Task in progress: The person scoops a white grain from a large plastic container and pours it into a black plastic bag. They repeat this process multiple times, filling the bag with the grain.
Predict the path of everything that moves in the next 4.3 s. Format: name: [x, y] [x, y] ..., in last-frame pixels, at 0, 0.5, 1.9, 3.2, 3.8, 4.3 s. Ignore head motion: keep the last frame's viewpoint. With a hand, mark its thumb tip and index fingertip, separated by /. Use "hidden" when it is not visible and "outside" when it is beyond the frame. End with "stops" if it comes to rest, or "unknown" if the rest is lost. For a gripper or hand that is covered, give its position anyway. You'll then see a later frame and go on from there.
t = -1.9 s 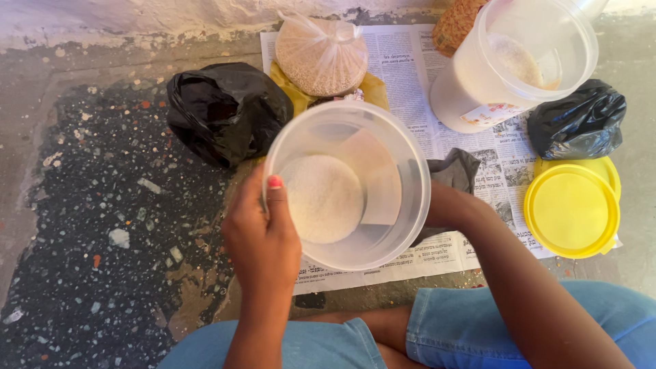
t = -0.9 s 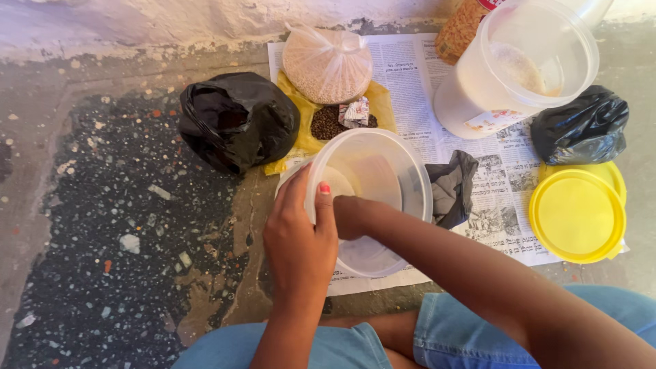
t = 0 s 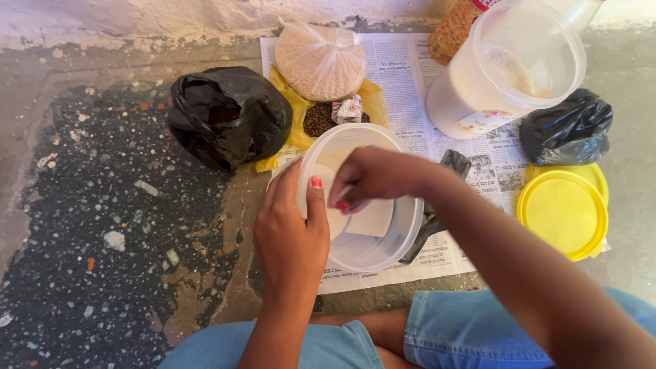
small spoon: [339, 210] [430, 203] hidden hidden hidden [433, 203]
right hand: [344, 208]/[333, 204] [437, 201]/[424, 196] [425, 210]/[421, 208] [324, 235]/[316, 234] [334, 211]/[329, 211] [419, 189]/[410, 182]

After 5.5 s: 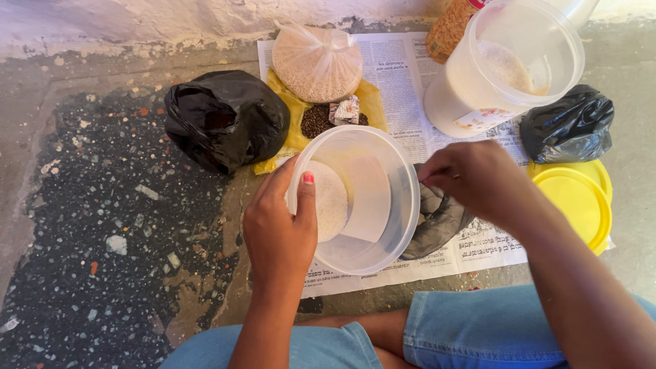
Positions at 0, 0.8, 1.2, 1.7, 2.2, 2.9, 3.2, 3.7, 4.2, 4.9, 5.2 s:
small spoon: [429, 190] hidden hidden hidden hidden hidden hidden hidden [429, 202] stops
left hand: [309, 177]/[296, 155] [322, 181]/[309, 157] [316, 180]/[304, 158] [308, 173]/[303, 159] [306, 173]/[303, 151] [310, 185]/[325, 164] [310, 185]/[325, 167] [321, 183]/[324, 167] stops
right hand: [429, 181]/[422, 175] [309, 205]/[303, 177] [308, 200]/[300, 187] [324, 216]/[313, 207] [320, 237]/[316, 219] [314, 216]/[307, 212] [323, 227]/[321, 226] [337, 227]/[328, 229] [435, 193]/[426, 188] [438, 196]/[426, 196] [435, 204]/[427, 201]

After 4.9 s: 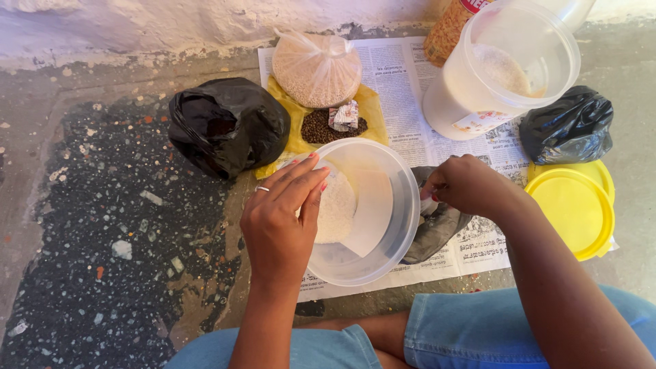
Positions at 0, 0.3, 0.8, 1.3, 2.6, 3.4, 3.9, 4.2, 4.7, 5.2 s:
right hand: [437, 197]/[425, 197] [434, 206]/[426, 202] [436, 202]/[429, 201] [428, 188]/[424, 186] [299, 227]/[288, 210] [306, 210]/[295, 197] [340, 213]/[336, 213] [384, 215]/[374, 211] [437, 198]/[431, 195] [429, 199]/[419, 200]

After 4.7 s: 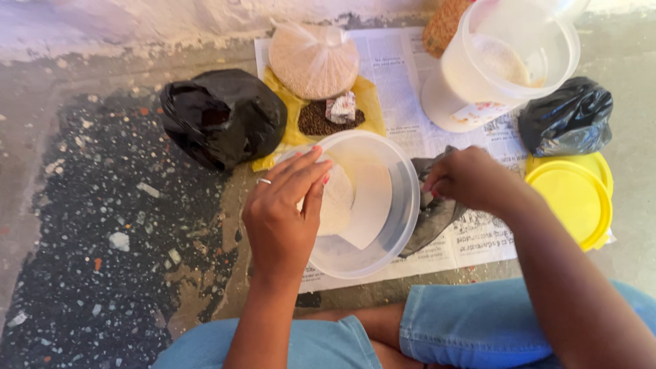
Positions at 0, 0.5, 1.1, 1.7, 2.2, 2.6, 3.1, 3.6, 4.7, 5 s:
small spoon: [426, 199] [423, 203] [423, 205] [423, 206] [425, 202] [402, 203] [374, 204] [347, 205] [427, 205] [425, 205]
right hand: [438, 191]/[431, 188] [429, 192]/[420, 193] [429, 193]/[423, 196] [428, 197]/[424, 201] [421, 192]/[418, 189] [332, 219]/[332, 199] [333, 215]/[331, 215] [351, 201]/[345, 198] [431, 192]/[427, 189] [433, 195]/[427, 191]

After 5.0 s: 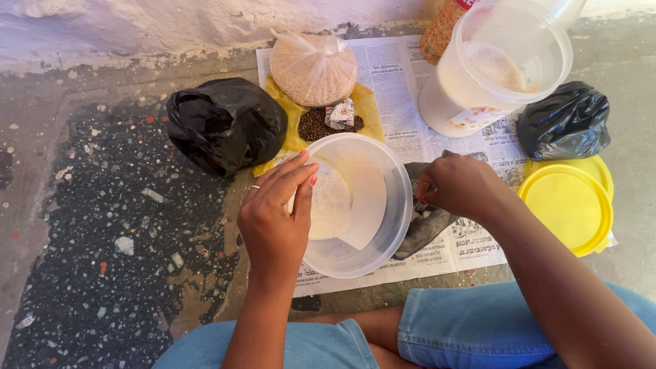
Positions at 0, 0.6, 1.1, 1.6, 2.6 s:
right hand: [428, 199]/[423, 195] [428, 196]/[424, 195] [399, 182]/[395, 175] [378, 204]/[373, 199] [329, 222]/[323, 214]

